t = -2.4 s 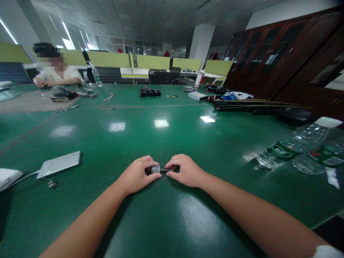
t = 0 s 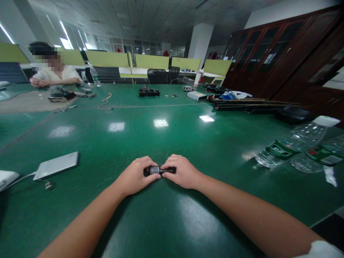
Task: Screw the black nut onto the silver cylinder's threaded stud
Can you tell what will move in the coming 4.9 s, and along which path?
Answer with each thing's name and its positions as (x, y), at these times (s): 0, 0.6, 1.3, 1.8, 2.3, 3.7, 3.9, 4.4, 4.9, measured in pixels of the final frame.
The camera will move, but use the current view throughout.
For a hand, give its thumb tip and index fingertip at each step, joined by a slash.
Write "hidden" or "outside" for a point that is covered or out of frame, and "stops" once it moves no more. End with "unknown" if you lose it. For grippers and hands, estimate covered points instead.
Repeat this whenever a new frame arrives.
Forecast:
right hand: (163, 175)/(160, 172) (164, 175)/(162, 172) (165, 174)/(163, 172) (167, 174)/(164, 172) (169, 172)/(167, 170) (163, 174)/(160, 171) (163, 174)/(160, 172) (165, 174)/(162, 172) (166, 174)/(164, 171)

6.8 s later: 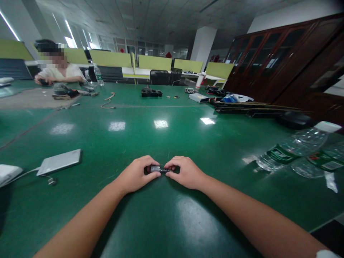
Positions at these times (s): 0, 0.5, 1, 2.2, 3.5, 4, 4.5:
black nut: (175, 169) (173, 170) (174, 170) (175, 170) (178, 168) (182, 165) (172, 170)
right hand: (167, 174)/(164, 171) (164, 176)/(162, 171) (165, 175)/(162, 172) (166, 175)/(165, 172) (170, 174)/(168, 172) (176, 170)/(174, 169) (164, 175)/(161, 172)

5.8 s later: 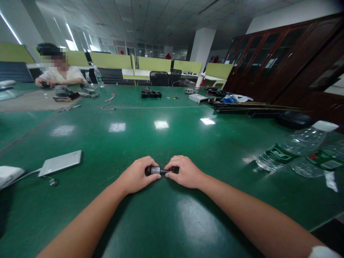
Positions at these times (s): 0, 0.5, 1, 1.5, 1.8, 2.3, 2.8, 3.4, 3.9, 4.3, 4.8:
black nut: (175, 170) (176, 169) (178, 168) (182, 165) (178, 168) (174, 170) (172, 171) (174, 170) (175, 170) (176, 170) (178, 168)
right hand: (166, 175)/(164, 172) (168, 175)/(166, 172) (171, 174)/(169, 172) (176, 172)/(173, 171) (171, 174)/(167, 168) (165, 174)/(162, 171) (164, 175)/(161, 172) (165, 174)/(163, 172) (166, 176)/(164, 173) (167, 175)/(165, 172) (170, 174)/(168, 172)

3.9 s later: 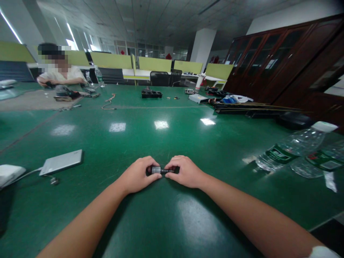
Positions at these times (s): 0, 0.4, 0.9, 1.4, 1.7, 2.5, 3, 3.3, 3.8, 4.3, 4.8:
black nut: (175, 170) (176, 169) (178, 168) (182, 165) (180, 167) (174, 171) (172, 170) (172, 170) (172, 171) (174, 170) (175, 169)
right hand: (166, 175)/(164, 172) (167, 174)/(165, 172) (170, 174)/(168, 172) (176, 173)/(174, 170) (174, 174)/(171, 171) (166, 175)/(163, 172) (164, 175)/(161, 172) (163, 176)/(161, 172) (163, 176)/(161, 173) (164, 175)/(162, 172) (167, 174)/(164, 172)

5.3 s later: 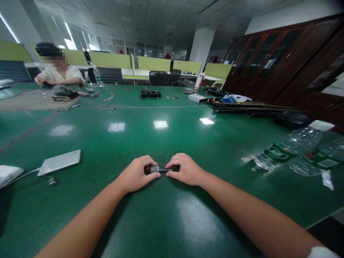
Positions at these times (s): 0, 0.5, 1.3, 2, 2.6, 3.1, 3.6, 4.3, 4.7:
right hand: (167, 174)/(165, 171) (168, 172)/(167, 170) (173, 170)/(171, 168) (169, 172)/(167, 169) (162, 174)/(160, 170) (163, 173)/(161, 171) (164, 174)/(162, 171) stops

